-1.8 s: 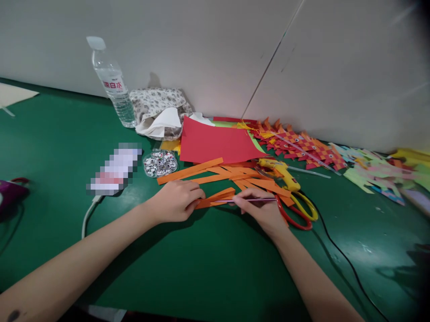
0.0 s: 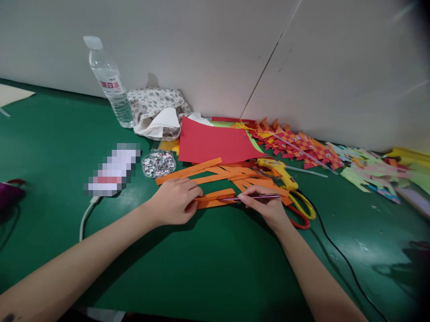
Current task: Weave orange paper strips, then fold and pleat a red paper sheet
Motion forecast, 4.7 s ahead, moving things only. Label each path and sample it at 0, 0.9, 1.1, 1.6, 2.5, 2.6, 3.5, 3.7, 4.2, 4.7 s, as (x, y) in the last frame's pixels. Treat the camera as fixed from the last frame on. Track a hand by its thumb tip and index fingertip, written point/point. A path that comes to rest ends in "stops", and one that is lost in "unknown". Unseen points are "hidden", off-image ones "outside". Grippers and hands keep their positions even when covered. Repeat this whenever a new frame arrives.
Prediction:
thin pink craft tool: (251, 198) (235, 202) (235, 203) (241, 201) (266, 194) (268, 193) (236, 202) (240, 201) (257, 196) (261, 194)
right hand: (240, 196)/(241, 200) (224, 201)/(226, 205) (225, 201)/(226, 205) (231, 200)/(232, 205) (253, 192)/(255, 195) (256, 191)/(257, 194) (226, 201)/(227, 205) (229, 199)/(231, 205) (245, 193)/(248, 199) (249, 193)/(252, 198)

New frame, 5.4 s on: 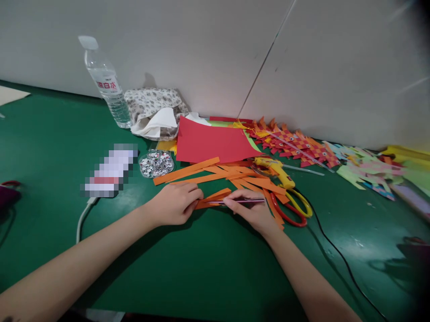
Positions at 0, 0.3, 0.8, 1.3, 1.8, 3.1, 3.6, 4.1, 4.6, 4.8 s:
thin pink craft tool: (236, 201) (236, 201) (250, 197) (260, 193) (248, 198) (245, 201) (249, 198) (245, 202) (257, 198) (265, 197)
left hand: (192, 202)/(199, 201) (192, 201)/(199, 202) (194, 201)/(198, 202) (193, 201)/(199, 201) (194, 201)/(198, 202) (192, 202)/(199, 202) (193, 201)/(199, 201) (196, 197)/(196, 198) (197, 200)/(195, 192) (189, 203)/(193, 193)
right hand: (225, 201)/(226, 204) (226, 200)/(228, 203) (239, 195)/(241, 199) (250, 191)/(252, 195) (238, 196)/(239, 200) (233, 200)/(234, 203) (237, 196)/(239, 199) (233, 201)/(235, 206) (244, 196)/(248, 202) (251, 193)/(254, 200)

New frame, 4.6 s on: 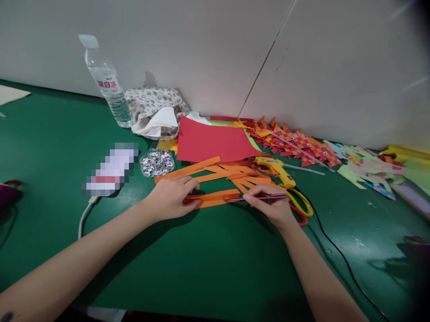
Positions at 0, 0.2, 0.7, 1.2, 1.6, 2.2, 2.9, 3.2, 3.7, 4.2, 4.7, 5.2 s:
thin pink craft tool: (257, 198) (266, 196) (247, 201) (257, 199) (254, 209) (249, 217) (243, 203) (232, 206) (247, 198) (261, 193) (233, 204) (253, 196)
folded bunch of orange paper strips: (214, 199) (214, 199) (214, 197) (217, 185) (219, 199) (219, 201) (216, 205) (215, 206) (218, 205) (220, 203) (216, 205) (219, 203)
left hand: (198, 199)/(196, 191) (189, 203)/(193, 192) (192, 202)/(195, 198) (192, 186)/(192, 187) (201, 197)/(198, 200) (204, 201)/(202, 202) (193, 209)/(200, 204) stops
right hand: (245, 195)/(248, 202) (251, 192)/(255, 199) (235, 199)/(238, 206) (245, 196)/(248, 201) (243, 208)/(247, 212) (238, 218)/(242, 221) (231, 200)/(233, 206) (220, 205)/(222, 209) (234, 197)/(238, 203) (247, 192)/(249, 197) (222, 202)/(225, 207) (239, 195)/(242, 200)

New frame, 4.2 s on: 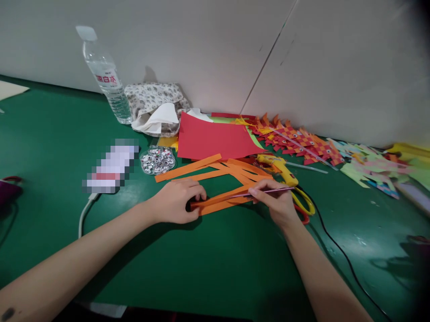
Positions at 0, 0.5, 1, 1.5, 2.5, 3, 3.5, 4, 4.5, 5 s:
thin pink craft tool: (263, 191) (235, 202) (255, 194) (239, 200) (250, 196) (236, 201) (246, 200) (248, 199) (230, 203) (251, 196)
left hand: (194, 208)/(203, 202) (195, 209)/(203, 203) (195, 209)/(203, 202) (195, 209)/(204, 202) (195, 209)/(203, 202) (196, 209)/(203, 203) (195, 208)/(204, 200) (192, 208)/(193, 207) (191, 209)/(192, 209) (191, 208)/(190, 208)
right hand: (249, 190)/(252, 195) (224, 200)/(227, 205) (241, 193)/(244, 198) (228, 198)/(230, 203) (235, 195)/(239, 201) (225, 200)/(227, 204) (234, 199)/(237, 204) (235, 198)/(238, 202) (218, 203)/(218, 207) (239, 193)/(242, 198)

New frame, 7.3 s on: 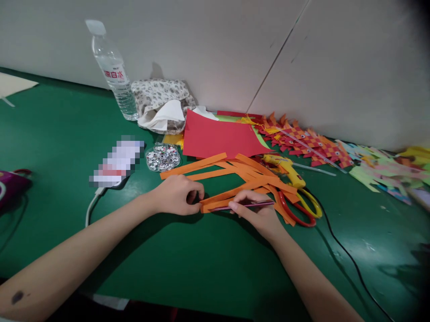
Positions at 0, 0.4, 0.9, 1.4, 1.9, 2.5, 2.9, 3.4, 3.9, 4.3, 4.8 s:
thin pink craft tool: (243, 207) (240, 204) (244, 202) (243, 204) (243, 204) (243, 204) (236, 205) (250, 200) (236, 205) (245, 202) (237, 205)
right hand: (229, 203)/(233, 210) (227, 201)/(228, 207) (230, 198)/(232, 206) (229, 199)/(233, 208) (230, 199)/(233, 208) (229, 198)/(232, 208) (223, 202)/(225, 208) (235, 195)/(240, 204) (223, 201)/(225, 208) (232, 197)/(235, 205) (224, 202)/(227, 209)

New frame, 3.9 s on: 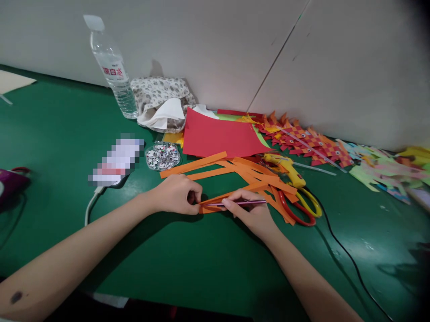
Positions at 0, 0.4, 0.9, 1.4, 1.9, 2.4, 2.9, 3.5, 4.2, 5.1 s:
thin pink craft tool: (236, 204) (246, 201) (237, 205) (236, 205) (237, 207) (236, 206) (236, 205) (236, 204) (242, 204) (238, 205)
right hand: (223, 201)/(225, 207) (232, 196)/(236, 205) (224, 201)/(227, 208) (223, 204)/(226, 210) (224, 205)/(228, 211) (223, 204)/(226, 210) (223, 203)/(227, 209) (222, 202)/(227, 209) (228, 201)/(233, 209) (224, 203)/(229, 209)

